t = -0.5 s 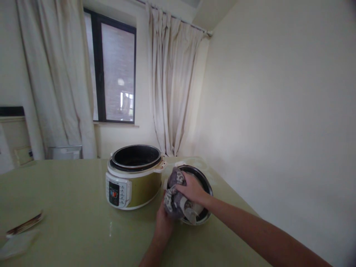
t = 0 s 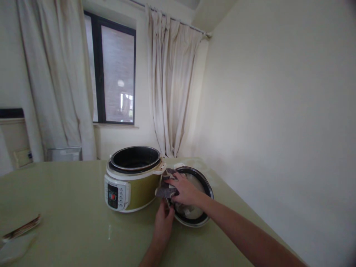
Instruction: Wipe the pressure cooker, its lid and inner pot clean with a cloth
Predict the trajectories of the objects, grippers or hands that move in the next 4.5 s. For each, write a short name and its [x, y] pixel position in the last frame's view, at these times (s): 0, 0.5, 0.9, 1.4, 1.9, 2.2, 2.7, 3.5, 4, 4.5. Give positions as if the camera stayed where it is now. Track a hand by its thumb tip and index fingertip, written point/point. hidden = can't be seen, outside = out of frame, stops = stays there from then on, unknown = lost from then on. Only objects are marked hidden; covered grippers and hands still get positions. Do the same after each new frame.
gray patterned cloth: [170, 188] [200, 201] [193, 188] [194, 205] [175, 199] [196, 205] [185, 190] [182, 205] [188, 181] [180, 207]
right hand: [170, 200]/[164, 182] [202, 198]/[195, 193] [192, 187]/[188, 179] [198, 211]/[189, 194] [175, 201]/[171, 187] [200, 207]/[192, 196] [187, 188]/[185, 178] [185, 207]/[176, 197] [189, 172]/[183, 170] [175, 200]/[170, 190]

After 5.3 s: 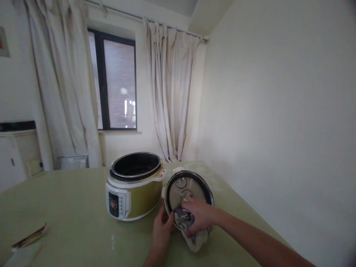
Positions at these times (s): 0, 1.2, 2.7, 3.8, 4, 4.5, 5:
gray patterned cloth: [189, 225] [182, 203] [177, 203] [185, 174] [187, 174] [215, 222] [216, 225]
right hand: [190, 235]/[183, 209] [175, 200]/[178, 190] [173, 191]/[171, 183] [181, 182]/[178, 183] [182, 179]/[178, 180] [204, 213]/[202, 212] [209, 217]/[202, 217]

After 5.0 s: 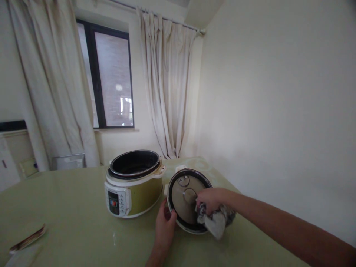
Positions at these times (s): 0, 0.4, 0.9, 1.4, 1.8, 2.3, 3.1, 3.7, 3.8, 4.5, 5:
gray patterned cloth: [215, 218] [189, 174] [204, 195] [180, 206] [186, 216] [199, 174] [200, 214] [180, 198] [180, 198] [183, 185] [200, 207]
right hand: [208, 211]/[201, 211] [181, 187]/[180, 188] [200, 191]/[197, 187] [174, 195]/[168, 189] [182, 219]/[177, 204] [189, 181]/[187, 185] [197, 209]/[192, 205] [176, 203]/[172, 198] [176, 207]/[173, 201] [182, 185]/[179, 181] [196, 200]/[192, 195]

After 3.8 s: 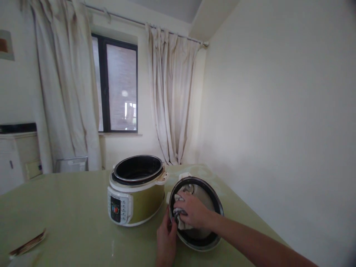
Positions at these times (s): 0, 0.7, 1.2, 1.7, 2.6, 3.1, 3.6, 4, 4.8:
round pressure cooker lid: [196, 213] [198, 212] [197, 212] [197, 212] [195, 211] [193, 211] [191, 210] [192, 209] [190, 207]
gray patterned cloth: [183, 208] [186, 193] [203, 219] [188, 220] [202, 212] [193, 222] [181, 220] [199, 209] [193, 214]
left hand: [175, 217]/[171, 206] [176, 216]/[173, 204] [174, 216]/[171, 204] [173, 216]/[170, 205] [174, 215]/[171, 204] [172, 214]/[169, 204] [170, 215]/[168, 205] stops
right hand: [179, 217]/[175, 210] [185, 193]/[182, 189] [199, 211]/[195, 205] [181, 233]/[178, 217] [197, 200]/[197, 195] [185, 214]/[185, 209] [173, 213]/[173, 205] [195, 200]/[194, 196] [190, 209]/[188, 204]

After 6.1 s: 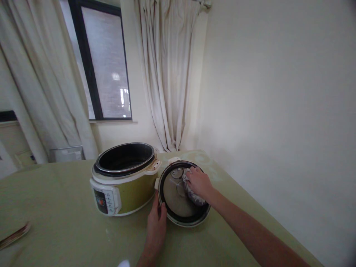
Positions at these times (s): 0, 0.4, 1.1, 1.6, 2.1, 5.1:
round pressure cooker lid: [185, 194] [184, 192] [186, 191] [185, 192] [184, 191] [192, 208]
gray patterned cloth: [192, 188] [192, 179] [178, 197] [188, 208] [183, 172] [229, 186]
right hand: [188, 181]/[187, 177] [188, 180]/[186, 173] [170, 191]/[166, 186] [194, 216]/[181, 201] [187, 176]/[181, 172] [238, 181]/[228, 179]

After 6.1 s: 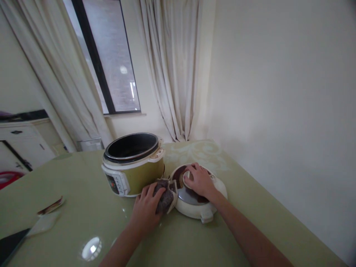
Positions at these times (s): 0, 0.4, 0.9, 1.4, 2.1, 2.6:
gray patterned cloth: [165, 196] [167, 220] [180, 180] [180, 184] [179, 185] [204, 217]
left hand: [156, 208]/[165, 191] [160, 234]/[168, 216] [185, 174]/[183, 168] [184, 179]/[184, 174] [182, 173]/[180, 168] [212, 232]/[214, 211]
right hand: [185, 176]/[186, 171] [185, 176]/[185, 170] [192, 171]/[187, 162] [191, 168]/[188, 161] [190, 166]/[191, 165] [189, 165]/[193, 164]

